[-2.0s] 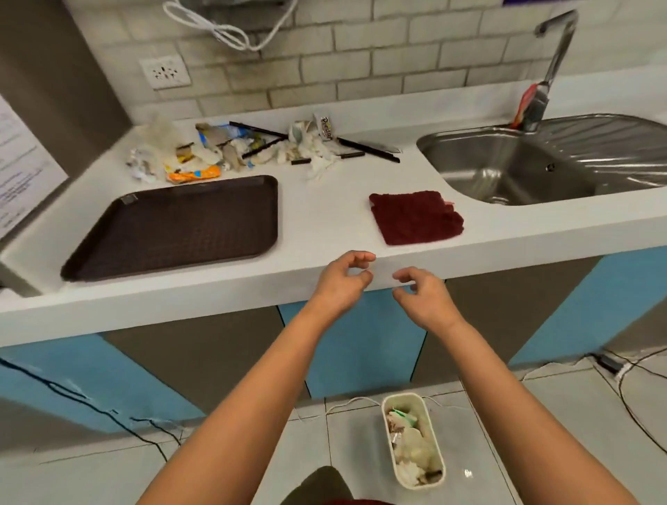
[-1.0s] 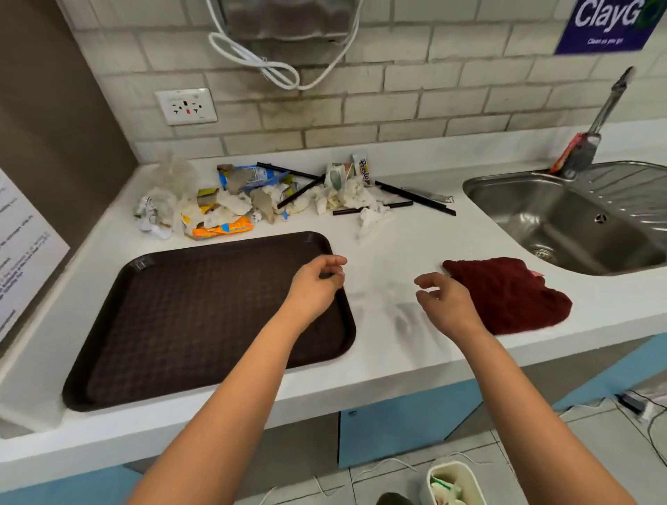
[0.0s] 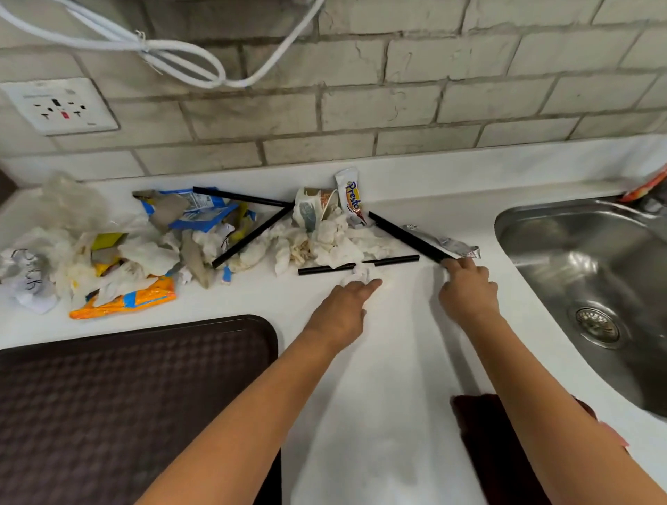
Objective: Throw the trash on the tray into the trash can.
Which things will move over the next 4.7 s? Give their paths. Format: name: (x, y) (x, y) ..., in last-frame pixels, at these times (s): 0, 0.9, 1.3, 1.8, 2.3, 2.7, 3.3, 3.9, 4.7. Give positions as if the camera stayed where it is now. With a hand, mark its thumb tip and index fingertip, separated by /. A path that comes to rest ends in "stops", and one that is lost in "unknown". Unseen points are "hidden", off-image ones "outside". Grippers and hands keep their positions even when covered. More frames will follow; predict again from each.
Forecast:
crumpled white tissue: (361, 275) (347, 313) (306, 377) outside outside outside outside outside outside
black straw: (411, 239) (431, 257) (414, 305) outside outside outside outside outside outside
left hand: (360, 307)/(377, 276) (336, 334)/(340, 295) (294, 405)/(295, 371) outside outside outside outside outside outside
right hand: (454, 284)/(447, 260) (450, 311)/(445, 294) (406, 408)/(397, 379) outside outside outside outside outside outside

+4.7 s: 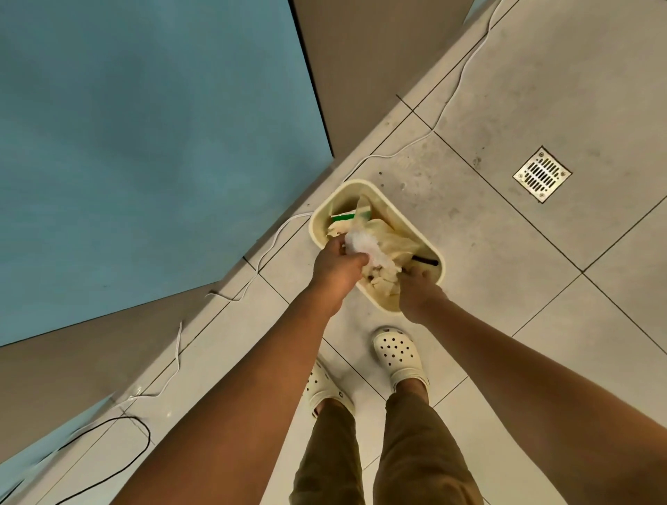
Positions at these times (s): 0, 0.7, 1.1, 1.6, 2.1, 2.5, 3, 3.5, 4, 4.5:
left hand: (364, 259)/(352, 237) (339, 303)/(345, 281) outside/(195, 445) unknown
right hand: (406, 290)/(402, 270) (422, 314)/(412, 289) (368, 457)/(326, 376) unknown

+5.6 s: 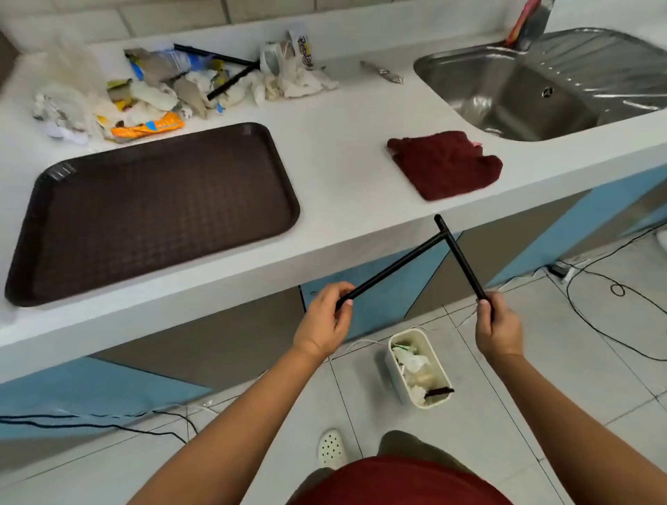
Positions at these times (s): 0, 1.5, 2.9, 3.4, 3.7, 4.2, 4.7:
black straw: (391, 270) (402, 349) (412, 342) stops
black straw: (462, 259) (442, 393) (425, 385) stops
left hand: (347, 303)/(351, 293) (397, 349)/(398, 345) (398, 367)/(400, 355) (432, 313)/(435, 301) (449, 274)/(451, 259) (309, 194)/(316, 183) (281, 160)/(288, 148)
right hand: (485, 304)/(480, 307) (455, 402)/(448, 397) (433, 389)/(431, 386) (454, 337)/(447, 330) (453, 295)/(446, 286) (373, 198)/(366, 191) (357, 163)/(350, 159)

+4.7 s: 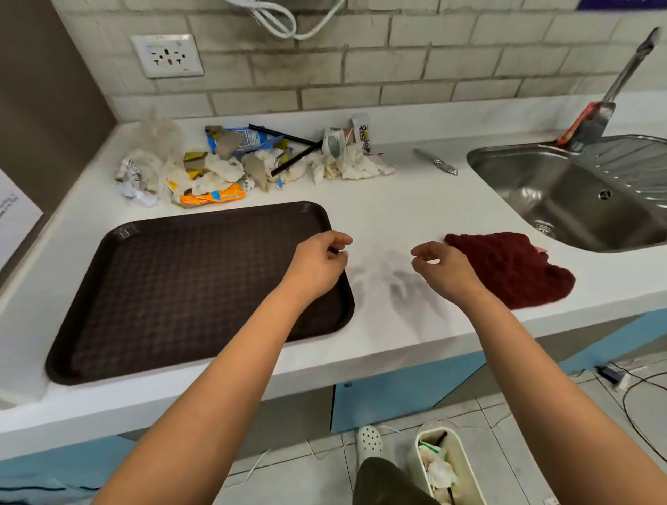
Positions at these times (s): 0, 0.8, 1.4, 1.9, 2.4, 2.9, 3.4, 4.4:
silver foil wrapper: (438, 162) (438, 162) (431, 159) (424, 167) (422, 151) (425, 189) (457, 262) (558, 460)
long crumpled white tissue: (353, 158) (353, 158) (351, 155) (347, 142) (371, 128) (359, 188) (377, 247) (566, 438)
left hand: (342, 251)/(350, 239) (353, 154)/(350, 141) (348, 159)/(348, 150) (342, 142)/(336, 138) (365, 131)/(361, 122) (352, 193)/(350, 183) (366, 258)/(365, 247) (574, 452)/(575, 441)
right hand: (418, 260)/(410, 253) (441, 167)/(435, 161) (443, 167)/(439, 162) (444, 171)/(440, 172) (446, 160)/(439, 162) (443, 213)/(441, 215) (475, 291)/(469, 293) (580, 494)/(585, 494)

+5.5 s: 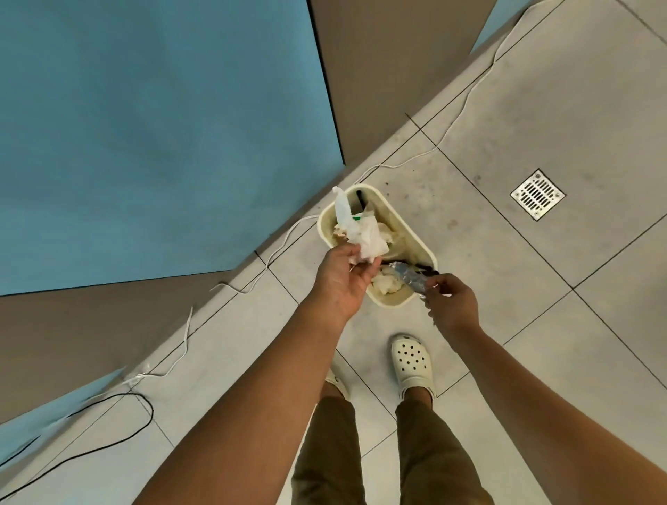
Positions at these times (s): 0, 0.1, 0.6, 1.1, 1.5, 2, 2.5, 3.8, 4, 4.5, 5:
silver foil wrapper: (410, 276) (406, 267) (391, 249) (397, 248) stops
left hand: (362, 247)/(364, 238) (360, 243)/(363, 240) (360, 241)/(359, 240) (344, 271)/(350, 267) (317, 312)/(322, 297) unknown
right hand: (431, 287)/(424, 285) (425, 277)/(415, 274) (395, 252)/(389, 243) (412, 292)/(402, 286) (420, 319)/(405, 314) unknown

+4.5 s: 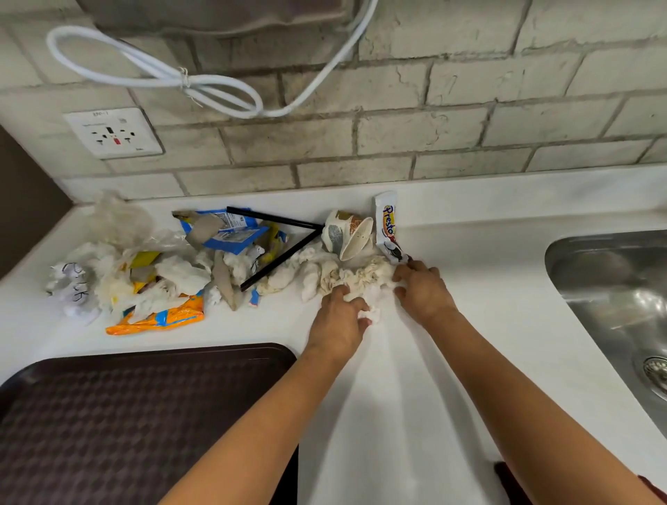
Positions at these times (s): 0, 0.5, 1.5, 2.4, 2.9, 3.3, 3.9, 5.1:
white tissue wad: (366, 306) (357, 295) outside outside outside outside outside outside
twisted white tissue: (395, 277) (404, 300) (443, 503) outside outside outside outside outside
left hand: (365, 315)/(365, 303) (351, 305)/(343, 278) (302, 463)/(324, 457) outside outside outside outside outside
right hand: (400, 287)/(396, 275) (423, 312)/(422, 305) outside outside outside outside outside outside

